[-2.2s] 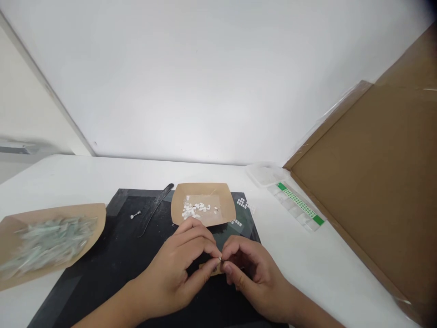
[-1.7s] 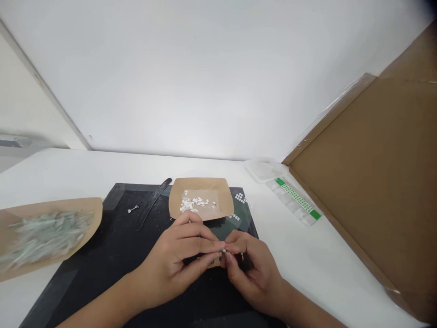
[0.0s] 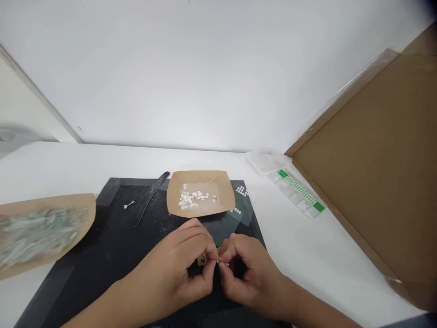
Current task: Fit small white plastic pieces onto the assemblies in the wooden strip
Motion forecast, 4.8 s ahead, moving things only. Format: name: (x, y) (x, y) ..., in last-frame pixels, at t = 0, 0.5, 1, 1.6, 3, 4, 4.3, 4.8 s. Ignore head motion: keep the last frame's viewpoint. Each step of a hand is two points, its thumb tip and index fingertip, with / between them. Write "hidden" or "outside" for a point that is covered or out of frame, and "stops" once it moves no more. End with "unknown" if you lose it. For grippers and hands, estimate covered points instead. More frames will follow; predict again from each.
small metal assembly with white cap: (221, 262) (217, 270) (215, 269) (215, 266) (221, 257) (218, 257) (221, 250) (213, 264)
left hand: (207, 257)/(216, 266) (201, 272)/(208, 275) (200, 271)/(207, 275) (214, 275)/(211, 274) (221, 260)/(216, 265) (215, 253)/(210, 258) (205, 237)/(204, 243) (181, 202)/(182, 203)
right hand: (222, 268)/(226, 269) (218, 278)/(222, 276) (216, 277)/(220, 276) (217, 271)/(216, 272) (224, 258)/(219, 262) (221, 256)/(217, 260) (223, 254)/(217, 251) (219, 261)/(214, 262)

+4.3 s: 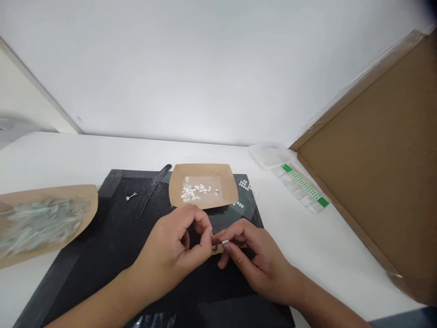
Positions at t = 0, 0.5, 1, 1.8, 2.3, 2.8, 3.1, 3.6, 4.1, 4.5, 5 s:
wooden strip with sockets: (219, 248) (219, 248) (219, 248) (220, 246) (220, 250) (219, 251) (220, 250) (221, 250) (223, 250) (221, 256) (221, 256)
small metal assembly with white cap: (224, 242) (216, 256) (220, 246) (228, 245) (225, 251) (225, 251) (226, 250) (224, 250) (224, 250) (224, 250) hidden
small metal assembly with white cap: hidden hidden hidden (236, 246) (236, 246) (236, 246) (236, 246) (235, 241) (247, 227) (230, 241) (226, 250)
left hand: (208, 230)/(207, 236) (183, 194)/(185, 196) (183, 188)/(183, 189) (216, 269)/(214, 246) (211, 256)/(212, 249) (209, 255)/(210, 251) (210, 255)/(211, 251) (207, 255)/(212, 249) (212, 270)/(211, 249) (213, 247)/(225, 236) (219, 252)/(231, 250)
right hand: (226, 246)/(220, 244) (222, 253)/(217, 254) (228, 247)/(223, 248) (227, 247)/(230, 247) (223, 258)/(228, 251) (226, 253)/(227, 251) (225, 256)/(230, 248) (230, 245)/(236, 244) (237, 226)/(239, 229) (230, 238)/(230, 246) (225, 245)/(228, 253)

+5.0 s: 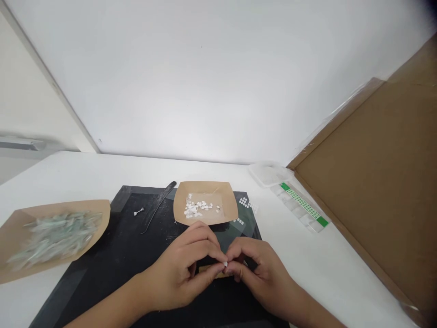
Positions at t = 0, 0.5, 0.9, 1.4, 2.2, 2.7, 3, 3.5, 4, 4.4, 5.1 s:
small metal assembly with white cap: (225, 264) (224, 270) (221, 283) (223, 278) (223, 266) (222, 271) (223, 269) (225, 270) (226, 266) (224, 266) (221, 271)
left hand: (219, 266)/(230, 264) (218, 269)/(225, 273) (215, 276)/(220, 285) (220, 270)/(223, 280) (218, 260)/(224, 268) (216, 263)/(224, 274) (216, 262)/(223, 274) (215, 261)/(222, 273) (218, 265)/(225, 267) (217, 265)/(223, 268) (213, 266)/(220, 277)
right hand: (225, 261)/(227, 270) (222, 272)/(226, 274) (219, 285)/(224, 283) (226, 280)/(227, 282) (226, 271)/(227, 276) (224, 274)/(228, 279) (224, 273)/(229, 279) (227, 274)/(233, 280) (228, 272)/(233, 278) (223, 273)/(230, 276) (218, 283)/(227, 283)

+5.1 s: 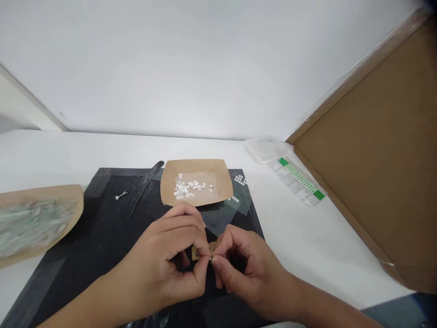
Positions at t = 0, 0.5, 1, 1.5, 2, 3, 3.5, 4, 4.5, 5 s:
small metal assembly with white cap: (211, 259) (210, 256) (210, 259) (208, 263) (209, 258) (215, 258) (212, 254) (212, 256) (221, 234) (222, 222)
left hand: (203, 251)/(210, 264) (198, 261)/(205, 263) (196, 255)/(201, 266) (197, 263)/(200, 268) (203, 265)/(201, 265) (210, 261)/(218, 257) (204, 256)/(206, 257) (211, 253)/(204, 252) (175, 197)/(177, 200) (183, 203)/(187, 194)
right hand: (209, 268)/(219, 266) (210, 262)/(219, 265) (210, 263)/(220, 268) (209, 267)/(218, 270) (211, 256)/(213, 262) (216, 254)/(217, 262) (214, 252)/(212, 253) (215, 248)/(214, 248) (225, 231)/(216, 233) (226, 222)/(223, 225)

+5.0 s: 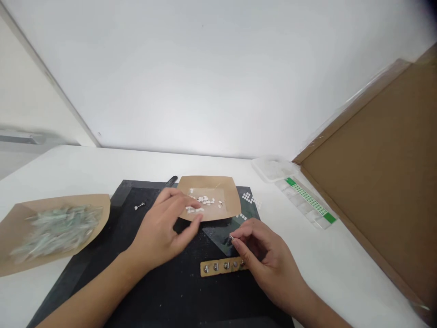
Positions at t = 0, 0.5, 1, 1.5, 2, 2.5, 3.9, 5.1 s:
small metal assembly with white cap: (231, 237) (237, 243) (241, 239) (234, 264) (231, 266) (235, 267) (233, 269) hidden
small metal assembly with white cap: hidden (244, 261) (244, 261) (244, 261) (244, 261) (244, 261) (243, 241) (229, 267)
left hand: (197, 216)/(200, 207) (223, 296)/(223, 261) (215, 270)/(220, 268) (213, 273)/(218, 270) (213, 272)/(215, 272) (212, 273)/(214, 272) (217, 289)/(219, 268) (226, 268)/(229, 272)
right hand: (235, 238)/(232, 241) (244, 241)/(240, 246) (245, 244)/(242, 245) (241, 266)/(238, 267) (239, 268)/(234, 270) (237, 270)/(234, 268) (240, 248)/(240, 247) (228, 261)/(230, 276)

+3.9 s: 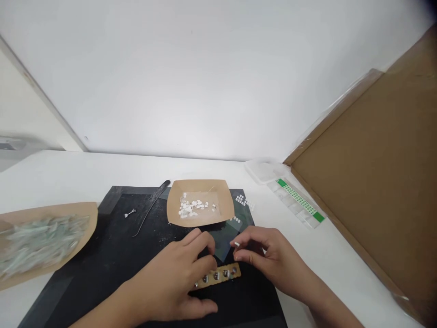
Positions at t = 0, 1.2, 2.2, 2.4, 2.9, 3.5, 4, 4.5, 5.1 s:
small metal assembly with white cap: (236, 244) (221, 272) (219, 259) (219, 261) (218, 261) (215, 265) (213, 267) (216, 268) (216, 269)
left hand: (210, 296)/(213, 274) (218, 274)/(221, 278) (211, 260)/(221, 261) (212, 260)/(220, 264) (212, 259)/(218, 265) (210, 262)/(213, 270) (207, 264)/(211, 277) (209, 267)/(216, 271) (209, 266)/(215, 273)
right hand: (233, 252)/(233, 251) (221, 267)/(222, 281) (223, 260)/(218, 262) (222, 263)/(218, 265) (221, 263)/(216, 269) (216, 268)/(213, 276) (214, 269)/(213, 277) (218, 268)/(217, 279) (216, 268)/(218, 278)

